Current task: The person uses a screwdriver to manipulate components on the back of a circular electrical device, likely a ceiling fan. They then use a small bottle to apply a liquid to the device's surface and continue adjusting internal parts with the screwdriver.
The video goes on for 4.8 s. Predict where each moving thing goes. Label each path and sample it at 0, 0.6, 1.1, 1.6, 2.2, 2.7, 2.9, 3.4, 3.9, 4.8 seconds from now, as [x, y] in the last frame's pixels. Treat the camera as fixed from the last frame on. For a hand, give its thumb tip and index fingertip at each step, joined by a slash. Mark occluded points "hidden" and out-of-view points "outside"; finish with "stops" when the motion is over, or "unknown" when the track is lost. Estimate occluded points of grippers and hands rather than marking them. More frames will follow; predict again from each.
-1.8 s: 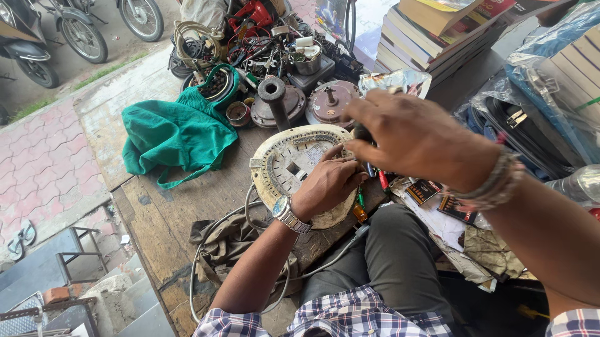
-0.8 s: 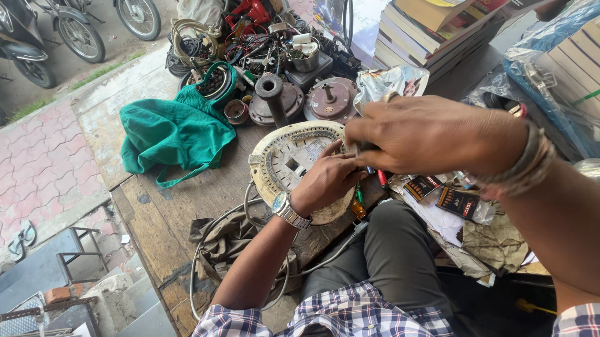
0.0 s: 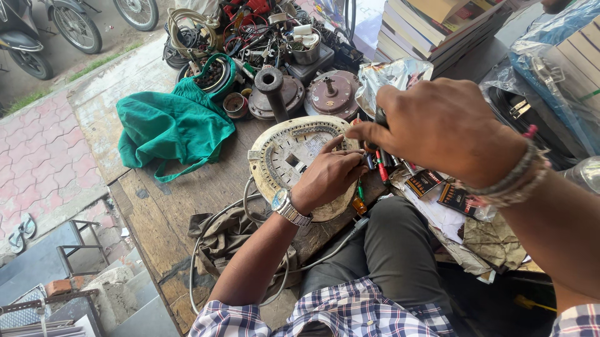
black-handled screwdriver: [379, 122] [364, 138] [370, 129] [370, 123] [370, 142] [377, 139] [376, 140] [388, 122] [393, 113] [366, 193]
left hand: [364, 171]/[361, 170] [362, 169]/[354, 170] [361, 172]/[357, 168] [360, 172]/[357, 160] [360, 173]/[359, 163] [362, 174]/[363, 163] [365, 175]/[368, 158] [364, 176]/[364, 162] [366, 180]/[363, 161] [265, 148]/[254, 144]
right hand: [355, 135]/[401, 114] [351, 143]/[341, 116] [337, 144]/[330, 103] [360, 137]/[364, 100] [358, 130]/[389, 109] [386, 127]/[410, 113] [357, 165]/[336, 126] [381, 141]/[381, 89] [385, 127]/[382, 88] [348, 216]/[370, 154]

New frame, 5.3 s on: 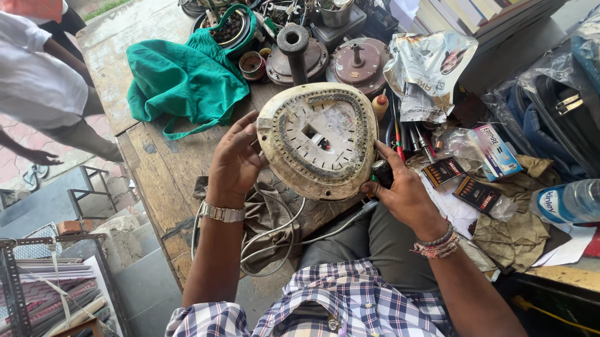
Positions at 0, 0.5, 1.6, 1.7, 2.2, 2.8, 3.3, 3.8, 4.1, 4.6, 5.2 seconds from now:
black-handled screwdriver: [381, 173] [452, 133] [416, 111] [411, 109] [395, 104] [411, 124] [410, 149] [469, 205] [460, 209] [429, 201] [399, 169]
cream plastic appliance base cover: [318, 139] [318, 139] [316, 142] [316, 141] [316, 143] [317, 144] [321, 147] [326, 164] [327, 162] [324, 156] [318, 150]
left hand: [248, 131]/[255, 115] [275, 146]/[261, 117] [271, 140]/[260, 119] [272, 141]/[260, 119] [271, 141]/[259, 119] [272, 144]/[261, 122] [289, 119]/[274, 98] [301, 149]/[272, 114] [302, 148]/[273, 113] [297, 138]/[270, 108] [292, 130]/[264, 105]
right hand: [360, 189]/[377, 140] [422, 144]/[453, 116] [399, 118]/[440, 80] [391, 121]/[430, 82] [370, 134]/[377, 117] [381, 140]/[386, 132] [378, 163]/[374, 158] [402, 200]/[408, 193] [397, 205]/[402, 200] [380, 198]/[378, 193] [362, 184]/[363, 169]

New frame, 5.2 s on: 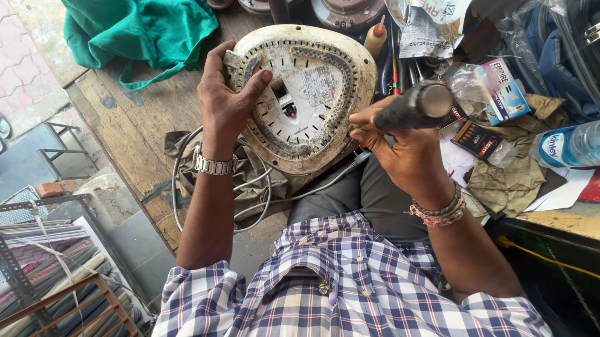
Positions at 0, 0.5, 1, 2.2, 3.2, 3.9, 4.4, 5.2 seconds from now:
black-handled screwdriver: [394, 117] [404, 128] [388, 115] [381, 125] [395, 109] [418, 102] [420, 108] [423, 100]
left hand: [271, 74]/[235, 43] [272, 74]/[236, 43] [276, 86]/[237, 41] [229, 136]/[210, 114] [230, 139]/[219, 117] [256, 124]/[254, 101] [262, 115]/[261, 97] [273, 112]/[275, 94]
right hand: [352, 135]/[354, 119] [361, 135]/[364, 129] [354, 127]/[359, 115] [346, 133]/[347, 121] [355, 123]/[354, 99] [367, 113]/[368, 97] [359, 121]/[367, 98] [371, 112]/[382, 82]

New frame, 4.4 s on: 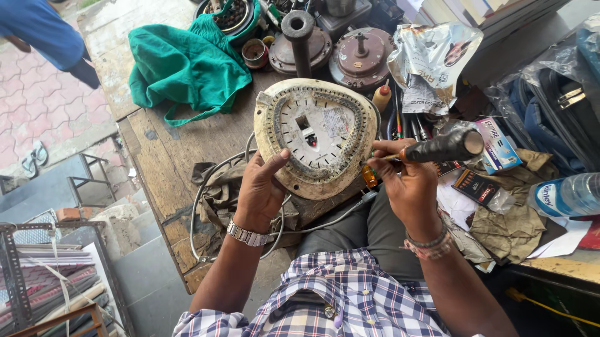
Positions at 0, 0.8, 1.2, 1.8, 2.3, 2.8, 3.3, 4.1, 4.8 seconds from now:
black-handled screwdriver: [422, 152] [421, 146] [427, 139] [448, 122] [492, 132] [450, 156] [448, 143] stops
cream plastic appliance base cover: [316, 137] [322, 137] [324, 136] [329, 134] [317, 115] [318, 117] [319, 120] [317, 110] [339, 133]
appliance housing with motor and wiring: hidden hidden hidden hidden [333, 168] [333, 168] [333, 168] [333, 158] [320, 152]
left hand: [283, 153]/[283, 138] [294, 151]/[295, 137] [297, 149]/[297, 136] [285, 129]/[290, 114] [254, 114]/[272, 104] [254, 125]/[271, 110] [258, 129]/[275, 111] [251, 123]/[270, 105] [314, 172]/[321, 153]
right hand: [369, 163]/[376, 143] [380, 156]/[390, 130] [387, 151]/[395, 135] [397, 147]/[404, 132] [447, 123]/[455, 116] [440, 123]/[433, 123] [410, 137]/[410, 127] [381, 160]/[387, 145] [393, 144]/[394, 119]

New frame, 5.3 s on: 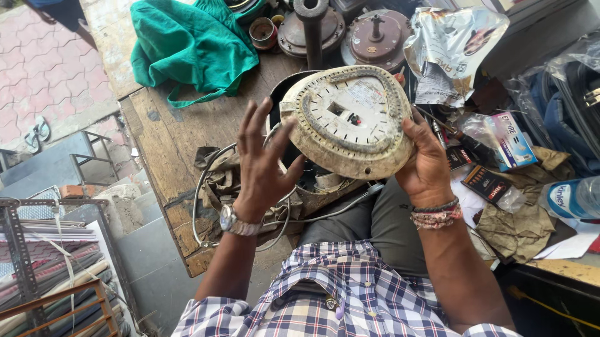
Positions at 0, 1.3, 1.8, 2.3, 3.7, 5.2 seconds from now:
cream plastic appliance base cover: [349, 120] [328, 80] [331, 99] [324, 86] [321, 91] [309, 103]
left hand: [304, 153]/[289, 119] [282, 103]/[274, 91] [289, 108]/[282, 93] [280, 103]/[276, 89] [280, 106]/[275, 93] [291, 157]/[258, 148]
right hand: [408, 122]/[399, 102] [315, 122]/[313, 112] [308, 123]/[310, 104] [299, 110]/[295, 115] [301, 109]/[301, 94] [345, 94]/[321, 78]

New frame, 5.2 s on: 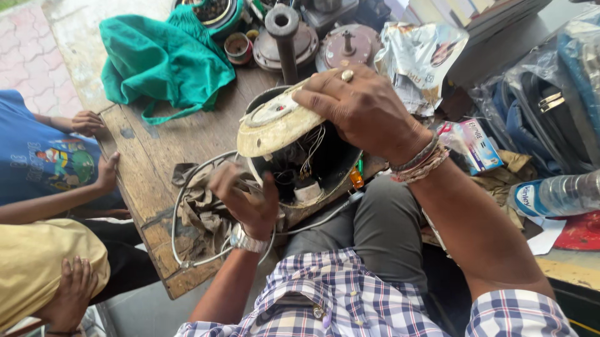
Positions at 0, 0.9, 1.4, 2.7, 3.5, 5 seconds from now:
cream plastic appliance base cover: [286, 117] [298, 102] [289, 111] [288, 111] [287, 96] [296, 76]
left hand: [271, 171]/[237, 163] [292, 128]/[284, 124] [289, 128]/[287, 120] [282, 133]/[282, 120] [289, 119]/[283, 117] [259, 103]/[246, 84]
right hand: [321, 107]/[297, 93] [338, 91]/[313, 74] [322, 104]/[298, 90] [322, 111]/[309, 89] [320, 103]/[311, 78] [360, 99]/[382, 85]

